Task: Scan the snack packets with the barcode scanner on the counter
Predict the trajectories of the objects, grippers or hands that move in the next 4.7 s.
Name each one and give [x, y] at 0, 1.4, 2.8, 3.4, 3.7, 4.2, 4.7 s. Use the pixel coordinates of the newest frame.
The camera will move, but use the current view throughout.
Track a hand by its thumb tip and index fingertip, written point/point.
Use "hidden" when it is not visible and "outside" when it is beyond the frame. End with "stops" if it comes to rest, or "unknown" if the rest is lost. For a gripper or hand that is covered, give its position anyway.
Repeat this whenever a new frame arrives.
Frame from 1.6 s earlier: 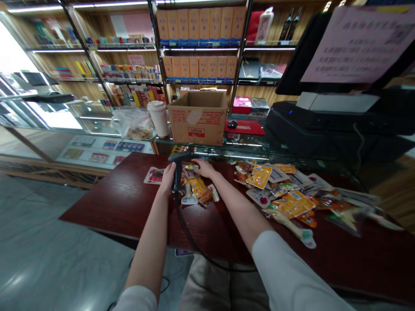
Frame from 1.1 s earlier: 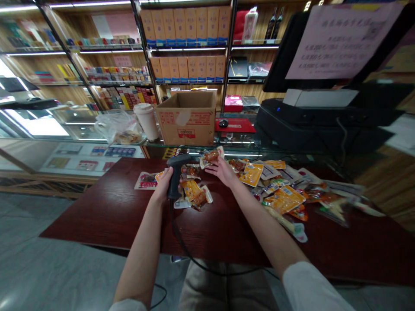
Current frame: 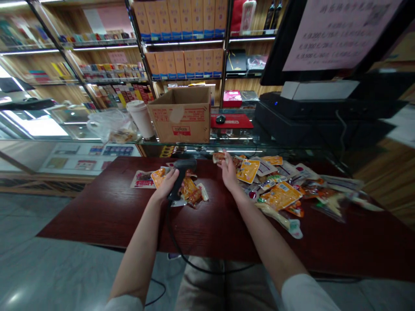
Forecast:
black barcode scanner: [180, 174] [167, 169] [181, 173] [195, 178] [191, 170] [180, 167] [184, 169]
small brown meat snack packet: [221, 158] [231, 162] [231, 162] [231, 162] [231, 162] [231, 162] hidden
small brown meat snack packet: hidden hidden [205, 169] [248, 156] [248, 162] stops
brown meat snack packet with pale edge: [195, 196] [195, 196] [195, 196] [195, 196] [195, 196] [195, 186] [215, 159]
left hand: [181, 169]/[184, 172] [167, 165]/[169, 169] [182, 169]/[188, 171] [199, 173]/[200, 176] [194, 165]/[195, 167] [179, 161]/[183, 164] [184, 163]/[190, 164]

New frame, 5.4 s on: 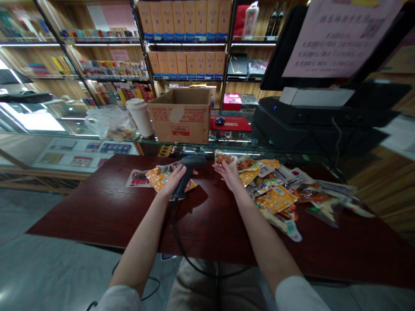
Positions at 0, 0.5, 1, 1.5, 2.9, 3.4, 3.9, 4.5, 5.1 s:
black barcode scanner: [187, 171] [189, 172] [193, 174] [168, 171] [178, 167] [185, 169] [178, 168] [169, 167] [172, 168]
brown meat snack packet with pale edge: [224, 160] [220, 161] [218, 163] [248, 153] hidden hidden hidden hidden hidden
large white packet with purple circle: [180, 168] [180, 168] [180, 168] [180, 168] [208, 161] [211, 162] [245, 154] [280, 210] [280, 210]
yellow snack packet: [190, 184] [190, 184] [190, 184] [190, 184] [190, 184] [190, 184] [190, 184] [190, 184] [200, 176]
left hand: [189, 166]/[194, 166] [191, 168]/[195, 169] [194, 172]/[197, 176] [171, 163]/[170, 167] [179, 162]/[181, 164] [186, 167]/[188, 169] [181, 162]/[179, 166] [169, 159]/[173, 163] [174, 161]/[177, 165]
right hand: [222, 160]/[226, 159] [221, 163]/[226, 159] [217, 164]/[224, 159] [253, 160]/[252, 151] [214, 169]/[214, 159] [214, 171]/[215, 160] [252, 160]/[254, 145] [253, 168]/[253, 165] [202, 181]/[208, 173]

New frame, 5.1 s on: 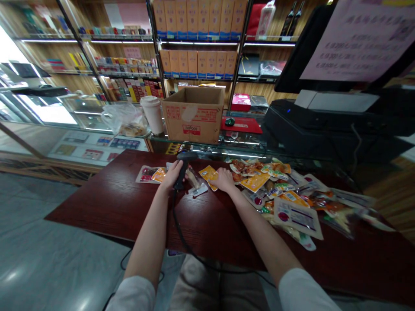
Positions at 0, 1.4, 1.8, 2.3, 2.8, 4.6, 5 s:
black barcode scanner: [182, 167] [210, 176] [182, 164] [185, 164] [191, 168] [190, 170] [186, 170]
yellow snack packet: [210, 176] [281, 167] [276, 184] [276, 184] [276, 184] hidden hidden
clear chicken foot packet: [195, 182] [195, 182] [206, 180] [223, 161] [235, 159] [271, 171] [271, 171]
yellow snack packet: [159, 175] [159, 175] [159, 175] [159, 175] [159, 175] hidden [213, 173]
left hand: [185, 160]/[187, 163] [211, 167]/[216, 176] [181, 155]/[188, 159] [185, 158]/[189, 160] [192, 162]/[196, 163] [194, 164]/[192, 166] [188, 166]/[190, 165]
right hand: [211, 181]/[217, 174] [278, 169]/[287, 161] [209, 183]/[214, 179] [221, 170]/[224, 166] [228, 167]/[235, 162] unknown

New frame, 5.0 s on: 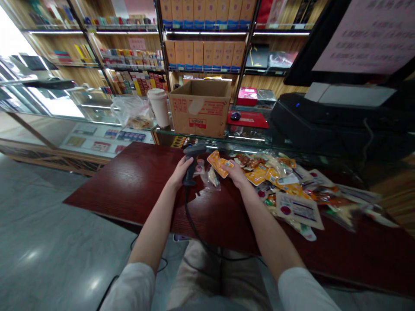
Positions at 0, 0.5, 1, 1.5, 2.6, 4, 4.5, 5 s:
black barcode scanner: [191, 162] [201, 169] [205, 171] [194, 164] [199, 165] [195, 163] [182, 163] [196, 163]
yellow snack packet: [220, 163] [225, 167] [225, 164] [270, 176] [270, 176] hidden hidden hidden
clear chicken foot packet: [212, 176] [212, 176] [212, 176] [212, 176] [225, 164] [262, 172] stops
white and magenta snack packet: [198, 167] [198, 167] [198, 167] [198, 167] [198, 167] [219, 170] [217, 167] [229, 158]
left hand: [194, 158]/[195, 157] [206, 166]/[206, 165] [210, 169]/[208, 168] [198, 158]/[195, 160] [198, 159]/[206, 164] [200, 161]/[198, 159] [187, 158]/[183, 158] [197, 159]/[200, 161]
right hand: [218, 165]/[224, 165] [218, 168]/[225, 162] [220, 166]/[225, 159] [273, 170]/[272, 164] [222, 171]/[225, 161] [230, 165]/[229, 158] [215, 172]/[218, 165] [235, 158]/[229, 157]

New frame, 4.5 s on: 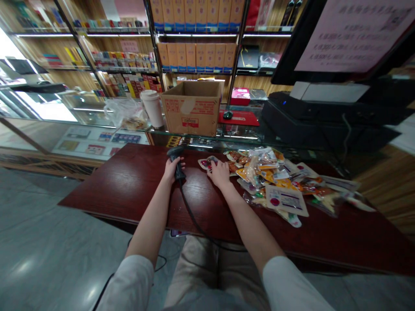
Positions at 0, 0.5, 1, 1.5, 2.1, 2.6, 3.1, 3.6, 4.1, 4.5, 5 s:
black barcode scanner: [176, 162] [189, 161] [196, 164] [194, 164] [195, 165] [201, 163] [233, 165] [255, 172] [254, 172] [251, 174] [257, 173]
white and magenta snack packet: [208, 163] [219, 154] [215, 156] [215, 157] [219, 158] [227, 159] [215, 158] [214, 158] [213, 160] [212, 163] [203, 168]
left hand: [181, 156]/[178, 157] [189, 156]/[193, 158] [193, 157]/[202, 166] [193, 158]/[201, 162] [194, 158]/[199, 160] [203, 158]/[203, 160] [228, 161]/[227, 162] [213, 156]/[202, 152] unknown
right hand: [209, 170]/[212, 162] [227, 155]/[221, 154] [220, 158]/[214, 157] [220, 157]/[214, 157] [224, 154]/[221, 155] [234, 159]/[238, 152] [228, 172]/[230, 165] [250, 169]/[251, 168] [249, 173]/[250, 173] [246, 177]/[246, 174] [252, 175]/[252, 174]

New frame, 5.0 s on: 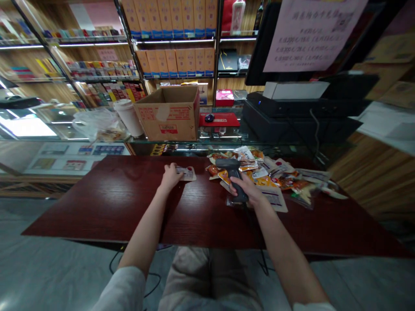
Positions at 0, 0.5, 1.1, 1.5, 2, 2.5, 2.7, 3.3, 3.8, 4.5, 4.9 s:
black barcode scanner: [234, 175] [254, 178] [261, 172] [273, 174] [287, 176] [277, 176] [253, 176] [232, 171] [229, 175] [230, 174] [232, 172]
white and magenta snack packet: [185, 174] [156, 175] [162, 173] stops
small orange-brown snack packet: hidden hidden hidden hidden hidden [206, 161] [205, 163] [200, 158] [197, 161] [169, 162] [156, 171]
heap of assorted snack packets: [263, 177] [259, 180] [255, 180] [252, 178] [243, 179] [237, 180] [235, 181] [241, 178] stops
left hand: [183, 173]/[178, 164] [180, 175]/[176, 168] [214, 173]/[212, 164] [213, 167]/[208, 159] [217, 173]/[212, 170] [201, 169]/[199, 167] [197, 167]/[194, 167] [196, 163]/[190, 162] [196, 162]/[192, 158] [172, 166]/[169, 157] [178, 164]/[175, 158]
right hand: [229, 177]/[231, 176] [250, 177]/[249, 176] [257, 165]/[255, 164] unknown

